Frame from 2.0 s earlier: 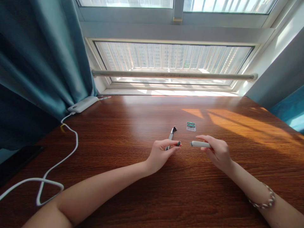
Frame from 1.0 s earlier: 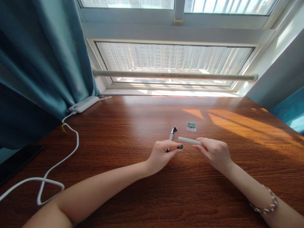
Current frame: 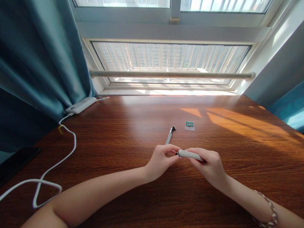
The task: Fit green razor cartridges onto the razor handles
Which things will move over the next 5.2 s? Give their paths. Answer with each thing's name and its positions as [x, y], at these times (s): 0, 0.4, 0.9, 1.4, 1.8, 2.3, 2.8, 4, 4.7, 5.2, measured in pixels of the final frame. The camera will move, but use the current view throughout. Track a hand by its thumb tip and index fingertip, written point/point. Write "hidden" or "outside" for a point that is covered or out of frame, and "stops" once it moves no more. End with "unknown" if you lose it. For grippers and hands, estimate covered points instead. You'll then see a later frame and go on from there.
green and black razor cartridge: [177, 153] [180, 147] [176, 143] [177, 145] [177, 145] [176, 145] [176, 145] [176, 141] [174, 139] [174, 138]
white toothbrush: [196, 156] [200, 140] [195, 139] [195, 143] [196, 140] [195, 143] [196, 139] [195, 141] [195, 140] [196, 139]
left hand: [183, 157]/[184, 154] [181, 152]/[182, 149] [177, 148]/[179, 145] [178, 149]/[179, 145] [177, 148]/[179, 144] [177, 148]/[179, 144] [176, 148]/[179, 143] [176, 144]/[177, 140] [175, 142]/[175, 138] [175, 142]/[175, 138]
right hand: [190, 158]/[185, 154] [199, 143]/[194, 137] [195, 143]/[194, 140] [194, 146]/[194, 142] [196, 144]/[195, 141] [194, 146]/[195, 142] [196, 143]/[196, 140] [194, 144]/[204, 149] [195, 143]/[205, 149] [195, 142]/[205, 149]

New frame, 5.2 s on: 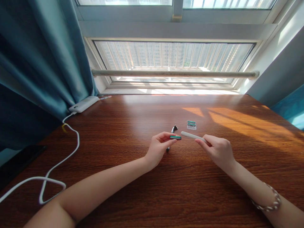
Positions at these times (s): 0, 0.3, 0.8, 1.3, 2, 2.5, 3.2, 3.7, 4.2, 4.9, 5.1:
green and black razor cartridge: [176, 137] [175, 137] [175, 137] [173, 136] [179, 145] [179, 145] [175, 137] [176, 139] [181, 145] [184, 151] [185, 153]
white toothbrush: [199, 138] [198, 138] [198, 138] [196, 140] [192, 144] [193, 143] [201, 132] [196, 143] [207, 154] stops
left hand: [177, 141]/[177, 137] [177, 140]/[177, 136] [176, 141]/[176, 136] [176, 140]/[175, 137] [181, 147]/[179, 143] [180, 147]/[179, 145] [175, 140]/[175, 137] [177, 142]/[177, 139] [181, 148]/[183, 144] [182, 151]/[183, 150] [184, 152]/[184, 151]
right hand: [197, 141]/[207, 149] [197, 141]/[207, 149] [197, 142]/[207, 148] [196, 144]/[204, 148] [195, 147]/[193, 142] [195, 148]/[193, 142] [202, 135]/[199, 133] [195, 143]/[189, 135] [191, 149]/[187, 146] [189, 159]/[187, 156] [188, 163]/[188, 157]

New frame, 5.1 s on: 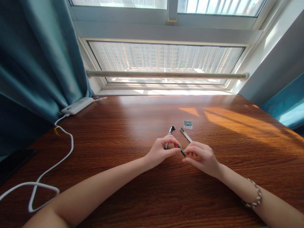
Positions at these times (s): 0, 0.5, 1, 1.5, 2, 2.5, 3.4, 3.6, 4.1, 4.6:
green and black razor cartridge: [182, 151] [184, 153] [186, 145] [193, 137] [194, 134] [185, 129] [183, 136] stops
silver and black razor handle: [169, 136] [169, 136] [168, 137] [175, 136] [179, 135] [178, 142] [177, 152] stops
left hand: [181, 150]/[181, 149] [183, 152]/[185, 150] [170, 141]/[166, 140] [175, 142]/[171, 140] [175, 138]/[176, 139] [180, 146]/[179, 142] [180, 143]/[180, 159] stops
right hand: [185, 161]/[185, 154] [185, 162]/[181, 147] [186, 153]/[184, 139] [191, 143]/[190, 133] [197, 140]/[191, 131] [190, 133]/[181, 125] [188, 140]/[176, 133] [188, 140]/[176, 133] [189, 141]/[176, 134] [190, 143]/[176, 136]

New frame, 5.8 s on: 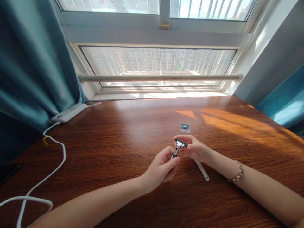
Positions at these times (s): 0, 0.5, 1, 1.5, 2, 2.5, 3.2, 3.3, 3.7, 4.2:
green and black razor cartridge: [181, 142] [168, 132] [163, 128] [165, 131] stops
white toothbrush: [196, 161] [196, 161] [192, 156] [190, 157] [190, 157] [186, 126] [200, 128] [213, 128] [249, 129] [253, 129]
silver and black razor handle: [173, 159] [164, 149] [160, 144] [161, 146] stops
clear case of green cartridges: [185, 128] [185, 128] [185, 128] [185, 128] [185, 128] [184, 128] [199, 127] [210, 127] [239, 127] [242, 127]
left hand: [179, 158]/[175, 159] [165, 140]/[170, 145] [161, 135]/[164, 139] [169, 142]/[167, 146] [169, 143]/[167, 145] [169, 142]/[167, 146] [167, 140]/[168, 146] stops
right hand: [187, 148]/[175, 139] [179, 137]/[179, 140] [184, 147]/[190, 149] [181, 147]/[187, 151] [182, 146]/[186, 149] [186, 132]/[186, 132] [200, 130]/[199, 131] [212, 131]/[210, 131] [244, 130]/[245, 132] [246, 131]/[247, 132]

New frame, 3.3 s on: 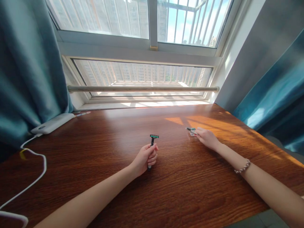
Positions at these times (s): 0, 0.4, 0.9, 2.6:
white toothbrush: [195, 132] [224, 132] [226, 131] [214, 131]
clear case of green cartridges: [193, 132] [218, 130] [219, 131] hidden
right hand: [196, 135]/[195, 136] [222, 133]/[223, 135] [223, 134]/[224, 135] [212, 129]/[215, 131]

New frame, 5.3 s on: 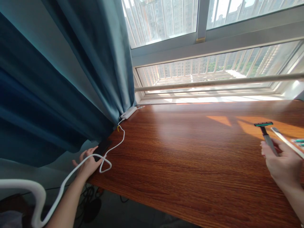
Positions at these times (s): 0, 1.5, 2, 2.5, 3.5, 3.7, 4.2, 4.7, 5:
green and black razor cartridge: [264, 124] [282, 128] [281, 128] [252, 125] [264, 130] [266, 130] [268, 131] [279, 131] [279, 131]
silver and black razor handle: [269, 142] [278, 143] [278, 143] [252, 137] [266, 139] [269, 141] [270, 141] [285, 146] [285, 146]
right hand: [262, 144]/[266, 140] [271, 143]/[273, 147] [272, 142]/[271, 144] [246, 141]/[246, 143] [263, 142]/[268, 143] [266, 142]/[271, 143] [269, 144]/[273, 143] [232, 144]/[232, 132] [216, 149]/[216, 132]

